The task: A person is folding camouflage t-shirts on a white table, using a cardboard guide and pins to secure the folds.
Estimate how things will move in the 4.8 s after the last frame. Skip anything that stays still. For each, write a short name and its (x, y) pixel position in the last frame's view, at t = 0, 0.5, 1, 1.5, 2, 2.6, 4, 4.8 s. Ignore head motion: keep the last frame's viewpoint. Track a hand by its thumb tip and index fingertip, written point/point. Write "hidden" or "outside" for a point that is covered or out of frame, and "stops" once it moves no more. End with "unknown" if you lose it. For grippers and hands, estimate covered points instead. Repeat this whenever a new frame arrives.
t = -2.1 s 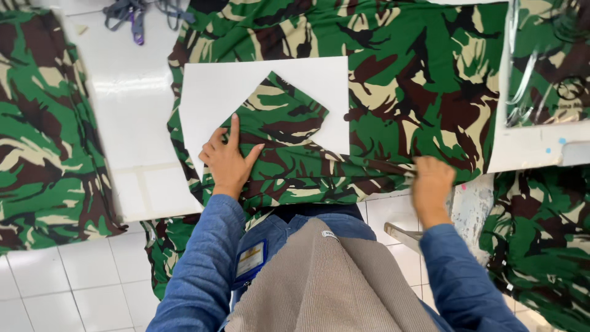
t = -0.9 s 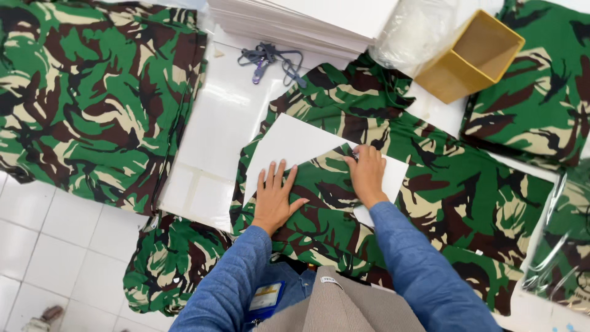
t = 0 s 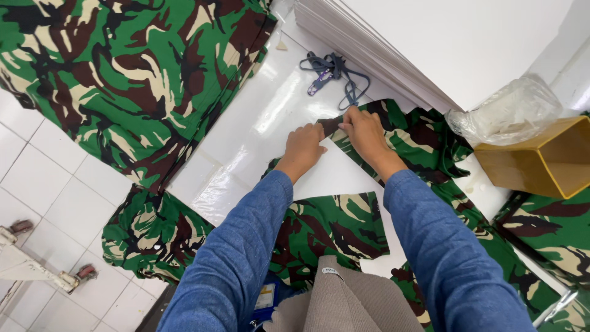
camouflage t-shirt: (406, 231) (426, 235) (395, 260) (393, 253) (393, 251) (381, 238) (387, 248) (366, 255)
left hand: (324, 154)/(321, 145) (341, 171)/(349, 157) (299, 201)/(300, 191) (307, 206)/(303, 207) (305, 199)/(302, 195) (310, 205)/(302, 192) (309, 208)/(298, 194) (304, 207)/(293, 192)
right hand: (341, 134)/(348, 132) (433, 172)/(432, 158) (317, 233)/(324, 224) (313, 219)/(318, 222) (311, 216)/(314, 217) (338, 158)/(322, 142) unknown

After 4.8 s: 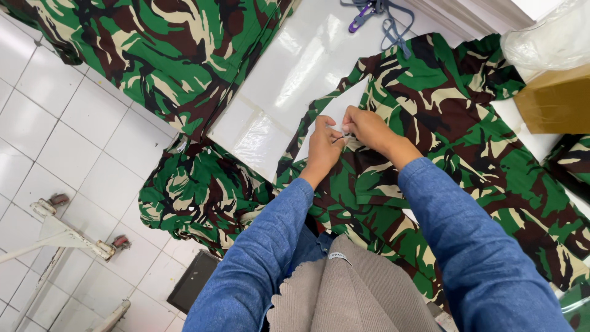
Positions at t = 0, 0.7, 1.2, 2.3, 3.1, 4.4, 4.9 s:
camouflage t-shirt: (410, 189) (428, 187) (446, 207) (441, 206) (388, 166) (389, 202) (397, 196)
white cardboard sheet: (336, 109) (336, 109) (336, 109) (336, 109) (335, 120) (413, 129) (395, 125)
left hand: (345, 146)/(333, 130) (345, 144)/(333, 128) (344, 140)/(336, 125) (425, 243)/(461, 216) (331, 201)/(334, 183) (370, 134)/(367, 131) (441, 167)/(451, 139)
right hand: (342, 134)/(347, 129) (344, 132)/(351, 141) (385, 197)/(384, 189) (530, 287)/(548, 282) (369, 160)/(375, 135) (454, 159)/(459, 163) (569, 112)/(564, 113)

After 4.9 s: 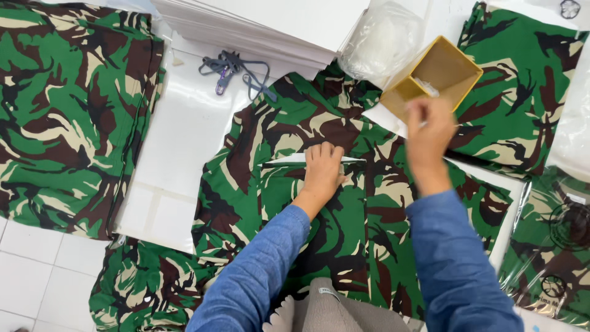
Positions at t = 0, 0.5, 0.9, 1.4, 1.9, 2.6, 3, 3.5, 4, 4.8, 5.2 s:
camouflage t-shirt: (315, 226) (315, 222) (318, 222) (317, 220) (317, 224) (317, 223) (318, 221) (309, 218) (305, 214) (304, 219) (299, 220)
white cardboard sheet: (295, 159) (290, 160) (290, 159) (289, 160) (292, 160) (291, 160) (291, 160) (302, 158) (306, 159) (295, 161) (330, 160)
small clear clip: hidden hidden hidden hidden (366, 153) (358, 160) (351, 161) (350, 166) stops
left hand: (345, 184)/(339, 159) (350, 176)/(344, 161) (352, 172)/(348, 167) (351, 169)/(349, 166) (351, 171)/(351, 168) (351, 169)/(349, 168) (350, 169)/(349, 168) (270, 181)/(256, 171) (266, 171)/(258, 166) (268, 168)/(268, 164) (269, 168)/(270, 165)
right hand: (408, 112)/(405, 114) (427, 88)/(427, 99) (381, 57)/(375, 55) (368, 82)/(367, 82) (368, 160)/(369, 151) (355, 156)/(353, 154) (352, 165)/(354, 161) (381, 67)/(369, 48) (388, 57)/(378, 44) (269, 155)/(268, 155) (267, 156)/(265, 154)

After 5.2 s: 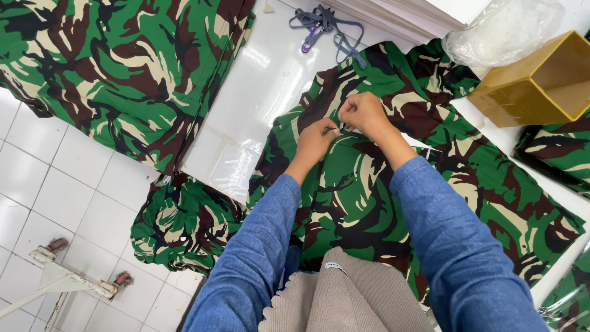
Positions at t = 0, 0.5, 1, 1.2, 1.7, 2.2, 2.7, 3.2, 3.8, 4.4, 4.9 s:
camouflage t-shirt: (360, 196) (361, 197) (363, 197) (372, 202) (452, 222) outside outside stops
white cardboard sheet: (410, 141) (403, 139) (396, 136) (388, 134) (535, 149) outside outside hidden hidden hidden hidden
white cardboard sheet: hidden hidden hidden hidden hidden outside outside outside outside outside (498, 282)
left hand: (340, 137)/(340, 134) (340, 135)/(339, 133) (339, 134)/(338, 134) (339, 145)/(329, 132) (417, 222)/(419, 201) (557, 198)/(559, 170) (316, 200)/(312, 176) (343, 213)/(333, 182) (357, 156)/(353, 123) (398, 184)/(384, 140) (320, 276)/(356, 274)
right hand: (342, 124)/(341, 122) (344, 121)/(343, 119) (340, 129)/(341, 131) (373, 169)/(387, 150) (477, 264)/(485, 248) outside (527, 184)/(545, 166) (493, 219)/(511, 201) (443, 19)/outside (478, 19)/(464, 8) (565, 205)/(564, 203)

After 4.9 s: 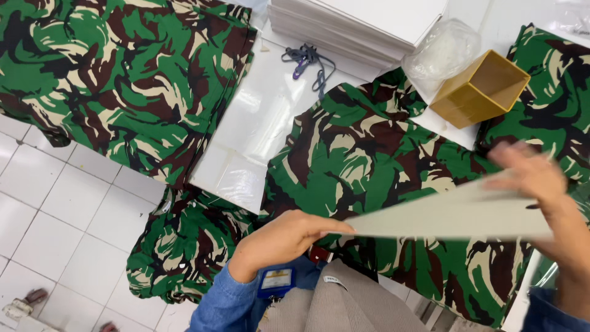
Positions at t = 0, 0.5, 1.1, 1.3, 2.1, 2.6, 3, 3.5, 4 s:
camouflage t-shirt: (392, 184) (392, 184) (431, 203) (430, 202) (430, 199) (424, 203) stops
white cardboard sheet: (461, 214) (361, 170) (355, 170) (354, 170) (356, 176) (350, 163) stops
left hand: (322, 237)/(352, 230) (271, 199)/(265, 195) (269, 196)/(270, 197) (269, 196)/(271, 197) (274, 190)/(274, 194) (273, 190)/(274, 195) (271, 189)/(274, 194) (281, 228)/(279, 232) (283, 230)/(285, 228)
right hand: (508, 168)/(505, 165) (406, 204)/(412, 201) (398, 213)/(413, 227) (396, 213)/(412, 227) (392, 213)/(402, 211) (357, 189)/(379, 169) (292, 188)/(308, 153) (296, 188)/(310, 153) (296, 182)/(312, 149)

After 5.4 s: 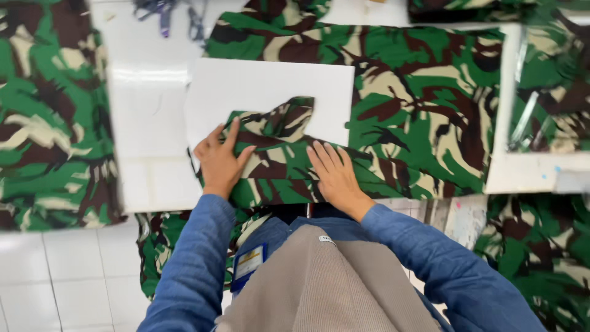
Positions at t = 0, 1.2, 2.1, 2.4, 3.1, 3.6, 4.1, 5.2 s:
camouflage t-shirt: (364, 124) (353, 114) (335, 103) (339, 92) (325, 115) (320, 125) (321, 134) (315, 127)
white cardboard sheet: (272, 97) (272, 97) (272, 97) (256, 99) (223, 127) (185, 125) stops
left hand: (255, 155)/(238, 128) (259, 160)/(236, 135) (210, 92)/(196, 76) (214, 89)/(209, 81) (205, 87)/(194, 79) (224, 136)/(220, 122) (235, 125)/(228, 113) (224, 133)/(208, 120)
right hand: (327, 172)/(321, 147) (278, 153)/(264, 151) outside outside (274, 172)/(278, 172) (282, 168)/(269, 139) (271, 19)/(255, 5) (247, 160)/(249, 151)

